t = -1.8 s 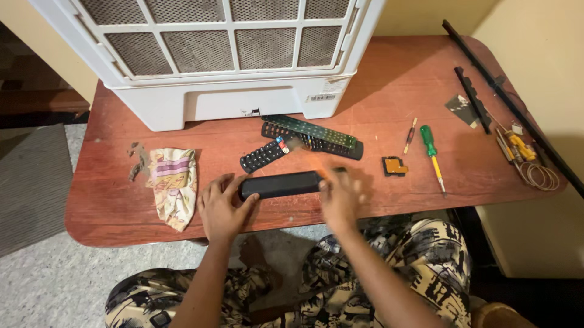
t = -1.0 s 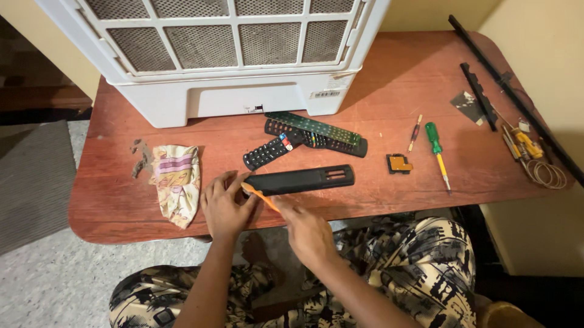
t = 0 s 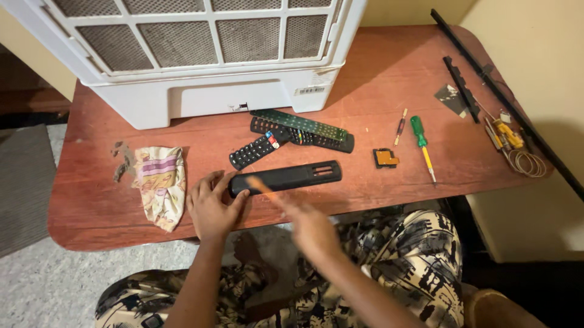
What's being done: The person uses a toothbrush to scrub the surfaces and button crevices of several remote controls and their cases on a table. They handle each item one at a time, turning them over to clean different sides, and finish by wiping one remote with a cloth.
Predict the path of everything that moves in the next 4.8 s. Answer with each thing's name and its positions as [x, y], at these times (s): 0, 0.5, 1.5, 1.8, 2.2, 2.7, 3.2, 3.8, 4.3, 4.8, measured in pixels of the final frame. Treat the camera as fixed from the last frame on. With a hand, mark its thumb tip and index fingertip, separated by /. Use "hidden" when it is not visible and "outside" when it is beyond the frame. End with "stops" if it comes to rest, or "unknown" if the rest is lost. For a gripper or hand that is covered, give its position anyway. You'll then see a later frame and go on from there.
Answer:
orange toothbrush: [269, 193] [318, 184] [325, 178] [320, 172] [258, 191] [270, 194] [323, 178] [318, 153] [315, 154] [323, 155]
left hand: [247, 192]/[232, 173] [246, 192]/[232, 174] [247, 193]/[231, 173] [245, 192]/[229, 172] [245, 192]/[229, 173] [245, 192]/[231, 172] [246, 191]/[228, 171] [241, 152]/[223, 129] [238, 157]/[228, 150] [232, 136]/[233, 123]
right hand: [295, 215]/[282, 201] [338, 203]/[331, 197] [346, 201]/[335, 185] [336, 192]/[327, 175] [289, 208]/[272, 197] [300, 213]/[284, 200] [343, 199]/[337, 184] [332, 177]/[332, 155] [331, 177]/[331, 157] [331, 176]/[337, 156]

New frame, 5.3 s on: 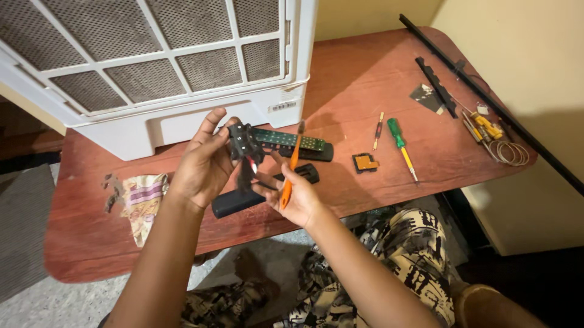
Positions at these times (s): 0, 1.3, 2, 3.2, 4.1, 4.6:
orange toothbrush: [292, 168] [296, 152] [307, 158] [256, 198] [250, 206] [260, 192]
black rubber remote keypad: [246, 157] [258, 182] [265, 182] stops
black remote back case: [254, 193] [254, 193] [268, 190] stops
left hand: [225, 132]/[224, 112] [216, 194]/[209, 185] [231, 200]/[217, 186] [232, 207]/[219, 190] [233, 207]/[223, 188] [233, 207]/[223, 188]
right hand: [287, 161]/[273, 151] [293, 172]/[293, 161] [305, 176]/[310, 161] [282, 217]/[264, 198] [283, 222]/[257, 204] [286, 218]/[262, 198]

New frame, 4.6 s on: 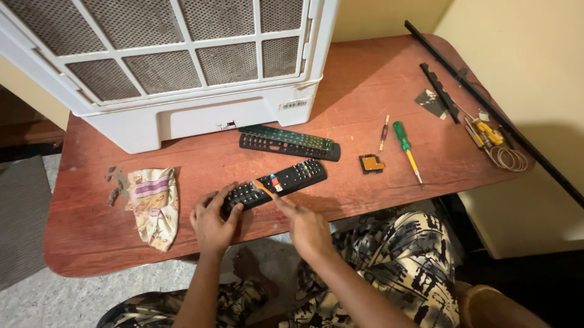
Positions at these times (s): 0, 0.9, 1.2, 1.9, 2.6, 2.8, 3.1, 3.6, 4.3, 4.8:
orange toothbrush: [269, 192] [263, 200] [274, 191] [250, 196] [266, 190] [270, 189] [264, 196] [259, 205] [288, 187] [284, 188]
right hand: [294, 219]/[271, 198] [288, 223]/[265, 201] [295, 212]/[278, 193] [283, 211]/[265, 201] [292, 205]/[272, 197] [295, 200]/[287, 193] [293, 207]/[270, 196] [295, 216]/[271, 203] [315, 205]/[297, 191] [310, 206]/[288, 190]

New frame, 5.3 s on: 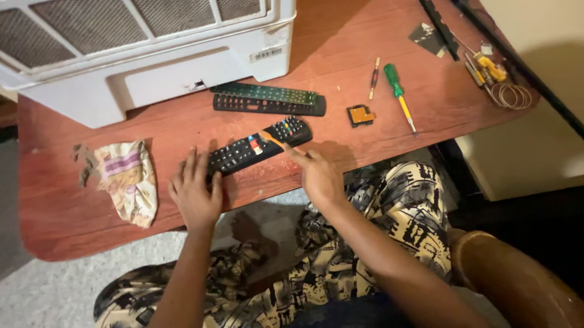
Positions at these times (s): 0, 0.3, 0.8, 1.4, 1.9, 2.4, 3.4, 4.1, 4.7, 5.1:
orange toothbrush: [278, 143] [273, 143] [278, 144] [287, 153] [277, 145] [274, 147] [265, 147] [301, 135] [290, 141] [297, 138]
left hand: [218, 173]/[203, 150] [259, 168]/[249, 141] [247, 167]/[249, 142] [249, 169]/[250, 141] stops
right hand: [308, 165]/[284, 147] [302, 169]/[281, 148] [309, 165]/[287, 145] [314, 173]/[298, 156] [300, 173]/[284, 151] [291, 175]/[282, 152] [281, 170]/[270, 150] [316, 162]/[306, 137] [309, 165]/[294, 147] [317, 161]/[303, 142]

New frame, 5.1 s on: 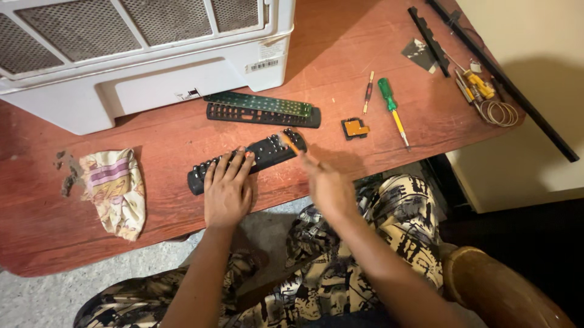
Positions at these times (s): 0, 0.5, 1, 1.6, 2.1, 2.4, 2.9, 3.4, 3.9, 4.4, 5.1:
orange toothbrush: [297, 149] [304, 147] [300, 152] [284, 154] [273, 157] [265, 161] [245, 172] [239, 171] [230, 173] [251, 165] [239, 172]
left hand: [246, 184]/[250, 154] [246, 183]/[249, 153] [246, 183]/[250, 154] [246, 184]/[250, 154] [247, 185]/[250, 154] [250, 186]/[249, 153] [229, 175]/[214, 156] [231, 178]/[214, 158] [231, 176]/[207, 156] [231, 176]/[209, 157] [233, 175]/[216, 156]
right hand: [316, 173]/[302, 153] [326, 172]/[311, 151] [324, 180]/[307, 158] [309, 180]/[292, 156] [301, 180]/[285, 166] [289, 184]/[273, 161] [270, 201]/[255, 177] [257, 196]/[243, 169] [250, 199]/[236, 172] [266, 194]/[253, 165] [256, 201]/[245, 175]

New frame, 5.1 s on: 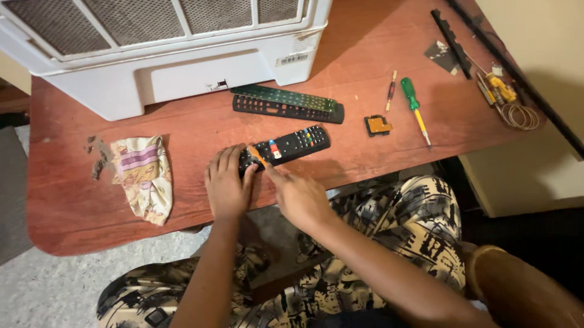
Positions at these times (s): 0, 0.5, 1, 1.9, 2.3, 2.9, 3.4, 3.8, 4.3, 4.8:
orange toothbrush: [263, 161] [260, 156] [265, 158] [279, 157] [277, 157] [279, 157] [295, 154] [290, 154] [307, 141] [306, 141]
black remote back case: [278, 159] [279, 159] [277, 156] [285, 138] [285, 137] stops
left hand: [255, 165]/[240, 145] [256, 165]/[241, 145] [254, 164]/[239, 145] [252, 167]/[252, 146] stops
right hand: [278, 190]/[268, 164] [275, 182]/[266, 158] [284, 187]/[271, 162] [300, 191]/[290, 163] [291, 188]/[285, 163] [295, 189]/[286, 164] [314, 190]/[304, 161] [308, 185]/[298, 158] [320, 169]/[312, 144] [324, 162]/[313, 146]

